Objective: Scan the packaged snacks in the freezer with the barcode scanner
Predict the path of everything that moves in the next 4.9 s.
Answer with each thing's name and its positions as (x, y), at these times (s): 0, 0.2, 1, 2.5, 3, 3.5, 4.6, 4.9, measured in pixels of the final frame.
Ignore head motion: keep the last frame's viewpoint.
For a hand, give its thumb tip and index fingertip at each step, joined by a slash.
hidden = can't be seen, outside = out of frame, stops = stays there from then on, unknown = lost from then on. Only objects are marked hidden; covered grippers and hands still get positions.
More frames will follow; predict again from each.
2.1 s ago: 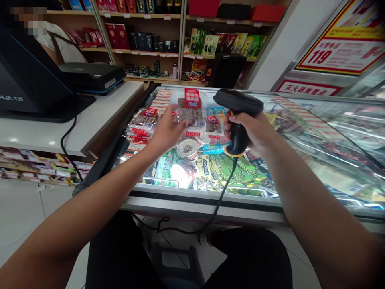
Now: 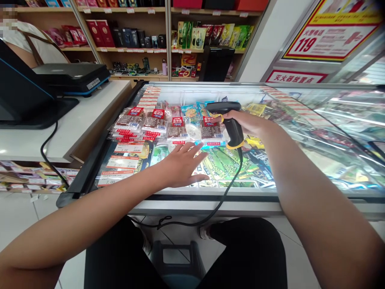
black and yellow barcode scanner: (231, 122) (233, 115) (217, 125) (215, 120) (208, 126) (208, 129) stops
red-label clear snack packet: (211, 129) (210, 123) (161, 94) (181, 127) stops
left hand: (209, 178)/(207, 153) (208, 176)/(207, 154) (168, 108)/(159, 109) (191, 154)/(189, 145) (188, 143)/(189, 125) (179, 119)/(153, 71) (129, 94)/(153, 129) (152, 93)/(161, 128)
right hand: (221, 119)/(221, 121) (224, 111)/(218, 116) (204, 125)/(205, 125) (203, 113)/(204, 117) (197, 131)/(212, 104) (198, 116)/(217, 74) (243, 82)/(227, 122) (209, 104)/(220, 123)

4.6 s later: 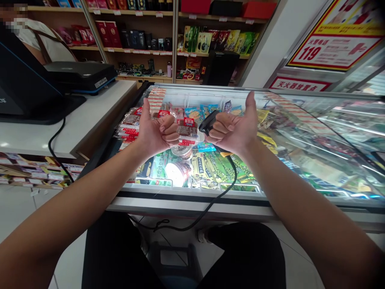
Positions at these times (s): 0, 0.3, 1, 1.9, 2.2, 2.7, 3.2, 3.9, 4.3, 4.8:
black and yellow barcode scanner: (214, 130) (214, 130) (189, 126) (173, 118) (173, 126) (181, 134) (173, 123) (171, 120) (171, 124) (177, 131)
red-label clear snack packet: (183, 131) (183, 131) (183, 131) (183, 131) (183, 131) (183, 131) (183, 131) (183, 131) (186, 128) (203, 111)
red-label clear snack packet: (188, 129) (188, 129) hidden (191, 127) (205, 118) (210, 117) (219, 117) (228, 120) (228, 120) hidden
left hand: (140, 94)/(160, 129) (161, 94)/(168, 128) (199, 130)/(203, 137) (178, 112)/(184, 119) (179, 116)/(181, 129) (187, 121)/(187, 141) (179, 108)/(184, 126) (175, 103)/(182, 119) (179, 111)/(181, 124) (185, 117)/(187, 134)
right hand: (251, 87)/(233, 125) (216, 108)/(226, 126) (187, 138)/(193, 139) (190, 134)/(198, 124) (206, 117)/(209, 116) (209, 116)/(212, 115) (222, 116)/(229, 111) (184, 145)/(190, 112) (190, 127)/(191, 117) (211, 106)/(214, 104)

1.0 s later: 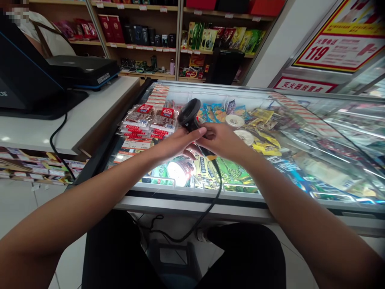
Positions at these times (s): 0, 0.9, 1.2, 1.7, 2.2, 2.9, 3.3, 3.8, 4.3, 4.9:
black and yellow barcode scanner: (195, 124) (179, 116) (179, 124) (187, 133) (180, 122) (176, 118) (177, 122) (183, 130) (181, 128) (151, 118)
red-label clear snack packet: hidden hidden (189, 130) (189, 130) (189, 130) (189, 130) (190, 126) (208, 110) (210, 110) (232, 119)
red-label clear snack packet: hidden (194, 126) (210, 117) (215, 116) (223, 116) (237, 119) (237, 119) hidden hidden hidden
left hand: (204, 130)/(207, 136) (184, 110)/(189, 118) (184, 114)/(185, 128) (193, 119)/(191, 140) (185, 105)/(189, 124) (181, 101)/(187, 118) (185, 108)/(186, 123) (191, 115)/(192, 133) (189, 114)/(190, 130) unknown
right hand: (192, 137)/(197, 138) (193, 133)/(202, 123) (210, 116)/(213, 115) (213, 115)/(216, 114) (227, 116)/(234, 111) (187, 144)/(194, 110) (194, 126)/(194, 116) (216, 104)/(219, 102) (218, 105)/(220, 103) (236, 109)/(242, 101)

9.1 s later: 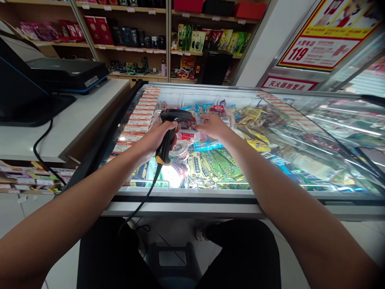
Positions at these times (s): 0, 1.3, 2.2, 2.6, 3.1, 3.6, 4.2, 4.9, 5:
red-label clear snack packet: (186, 126) (186, 126) (186, 126) (186, 126) (195, 120) (200, 110) (200, 110) (219, 113) (219, 113)
red-label clear snack packet: (188, 126) (203, 98) (217, 115) (217, 115) hidden hidden hidden hidden hidden
left hand: (178, 123)/(178, 132) (182, 117)/(181, 133) (173, 114)/(177, 127) (173, 116)/(176, 128) (178, 118)/(179, 132) (184, 122)/(183, 136) (181, 119)/(182, 135) (174, 116)/(178, 130) (175, 116)/(178, 129)
right hand: (192, 128)/(197, 120) (208, 96)/(209, 102) (227, 106)/(228, 103) (195, 121)/(198, 120) (203, 113)/(206, 112) (208, 107)/(212, 106) (209, 106)/(212, 105) (235, 106)/(237, 98) (225, 103)/(223, 100)

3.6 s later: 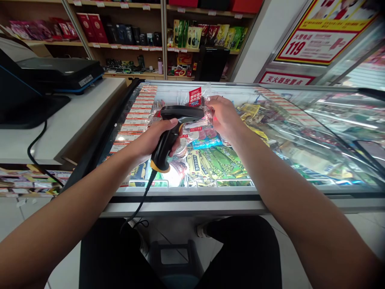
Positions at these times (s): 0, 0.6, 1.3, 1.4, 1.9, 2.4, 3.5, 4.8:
black and yellow barcode scanner: (170, 134) (168, 132) (165, 127) (165, 127) (164, 127) (168, 129) (158, 120) (159, 124)
red-label clear snack packet: (197, 107) (198, 107) (217, 109) (217, 109) (217, 109) hidden hidden hidden
red-label clear snack packet: hidden hidden (182, 126) (182, 126) (182, 126) (198, 99) (210, 96) hidden
left hand: (181, 119)/(181, 134) (178, 117)/(180, 133) (171, 114)/(175, 128) (172, 114)/(175, 127) (171, 114)/(174, 127) (176, 115)/(179, 130) (161, 103)/(172, 116) (165, 109)/(171, 121)
right hand: (205, 104)/(209, 103) (206, 103)/(210, 102) (233, 102)/(235, 93) (223, 100)/(221, 97) (188, 124)/(193, 121) (207, 102)/(205, 98) (222, 98)/(218, 95) (196, 104)/(201, 105)

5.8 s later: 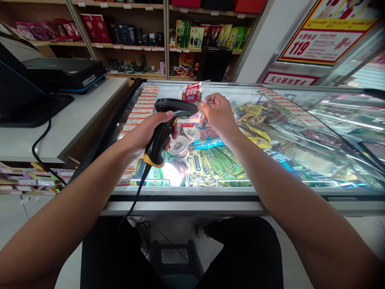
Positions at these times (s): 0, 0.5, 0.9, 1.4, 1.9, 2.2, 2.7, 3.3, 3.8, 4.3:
black and yellow barcode scanner: (164, 128) (160, 122) (160, 121) (160, 120) (153, 113) (158, 122) (163, 127) stops
red-label clear snack packet: (192, 103) (204, 103) (195, 122) stops
red-label clear snack packet: hidden hidden (170, 124) (170, 124) (170, 124) (172, 126) (191, 104) (198, 98) (209, 105) (220, 112)
left hand: (174, 113)/(175, 128) (167, 108)/(177, 118) (164, 106)/(174, 116) (165, 106)/(171, 116) (157, 101)/(161, 106) (167, 108)/(169, 113) (171, 110)/(179, 119) (168, 109)/(177, 115) stops
right hand: (200, 104)/(205, 104) (213, 100)/(217, 99) (208, 114)/(205, 115) (185, 138)/(189, 126) (181, 119)/(184, 132) (174, 124)/(180, 135) (199, 104)/(195, 106) (206, 99)/(203, 103) (214, 104)/(213, 109) (187, 133)/(187, 126)

